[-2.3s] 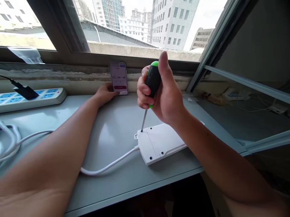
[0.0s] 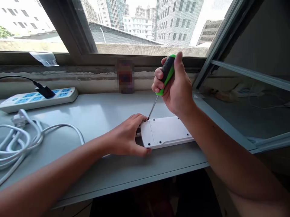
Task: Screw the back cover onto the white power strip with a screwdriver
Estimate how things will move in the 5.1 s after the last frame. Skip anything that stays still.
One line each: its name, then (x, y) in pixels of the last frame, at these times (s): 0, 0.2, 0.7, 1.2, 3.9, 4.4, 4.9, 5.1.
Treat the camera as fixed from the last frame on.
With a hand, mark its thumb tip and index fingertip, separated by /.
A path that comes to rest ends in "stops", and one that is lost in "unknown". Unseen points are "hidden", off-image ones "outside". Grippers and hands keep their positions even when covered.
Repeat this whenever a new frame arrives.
green and black screwdriver: (164, 81) (164, 82) (165, 80) (167, 79) hidden hidden (201, 93) (202, 96)
white power strip with screw holes in its back cover: (173, 131) (174, 130) (174, 131) (175, 131) (178, 132) (180, 131) (184, 121) (182, 112)
left hand: (149, 153)/(149, 125) (151, 153)/(149, 121) (147, 122)/(148, 123) (147, 122)/(148, 123) (144, 121)/(145, 124) (145, 125)/(149, 126) (142, 123)/(145, 125) (142, 122)/(145, 124)
right hand: (182, 41)/(164, 65) (182, 43)/(164, 65) (189, 37)/(166, 63) (198, 33)/(168, 62) unknown

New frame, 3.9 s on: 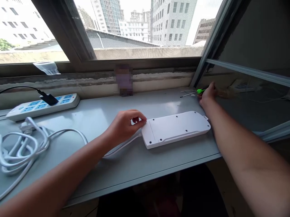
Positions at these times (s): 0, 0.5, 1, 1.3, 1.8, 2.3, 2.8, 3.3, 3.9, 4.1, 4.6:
green and black screwdriver: hidden hidden (199, 91) (200, 94) (199, 92) (196, 90) (193, 91) (190, 85) (173, 85) (160, 86) (148, 80)
small screw: hidden hidden hidden (179, 102) (177, 99) (176, 97) (174, 101) (171, 111) (146, 114) (141, 111) (136, 106)
left hand: (144, 121)/(146, 124) (145, 125)/(149, 126) (143, 123)/(146, 125) (142, 123)/(145, 124) (153, 142)/(145, 126) (151, 134)/(145, 126) (148, 131)/(145, 127) (143, 129)/(143, 126) (149, 133)/(146, 125) stops

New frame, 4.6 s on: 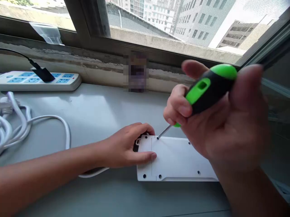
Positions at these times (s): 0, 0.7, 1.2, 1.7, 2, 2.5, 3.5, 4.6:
green and black screwdriver: (197, 98) (219, 103) (255, 100) (242, 105) (235, 106) (228, 104) (204, 105) (201, 106)
left hand: (156, 155)/(153, 139) (155, 155)/(161, 138) (155, 156)/(161, 140) (154, 155)/(160, 136) (155, 155)/(160, 139) (155, 155)/(159, 140) (155, 153)/(158, 141) (154, 153)/(152, 142)

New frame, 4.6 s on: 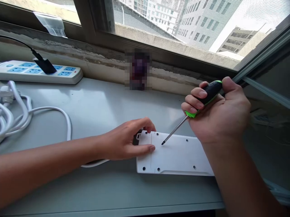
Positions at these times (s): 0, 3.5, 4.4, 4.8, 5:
left hand: (154, 148)/(152, 137) (150, 121)/(148, 113) (142, 78)/(132, 60) (138, 69)/(131, 60) (135, 63)/(131, 64)

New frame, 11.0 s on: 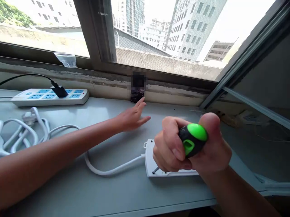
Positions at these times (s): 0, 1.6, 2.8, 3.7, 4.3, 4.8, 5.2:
green and black screwdriver: (187, 145) (188, 150) (187, 148) (191, 142) (186, 138) (187, 144) (192, 145)
left hand: (149, 118)/(147, 107) (155, 128)/(155, 129) (134, 88)/(131, 88) (134, 90)/(131, 89) (133, 90)/(131, 88) (133, 90)/(131, 89) (133, 88)/(131, 89)
right hand: (212, 115)/(180, 155) (191, 113)/(179, 161) (221, 110)/(177, 142) (199, 96)/(162, 131) (210, 133)/(174, 147) (188, 90)/(157, 147) (220, 103)/(185, 146)

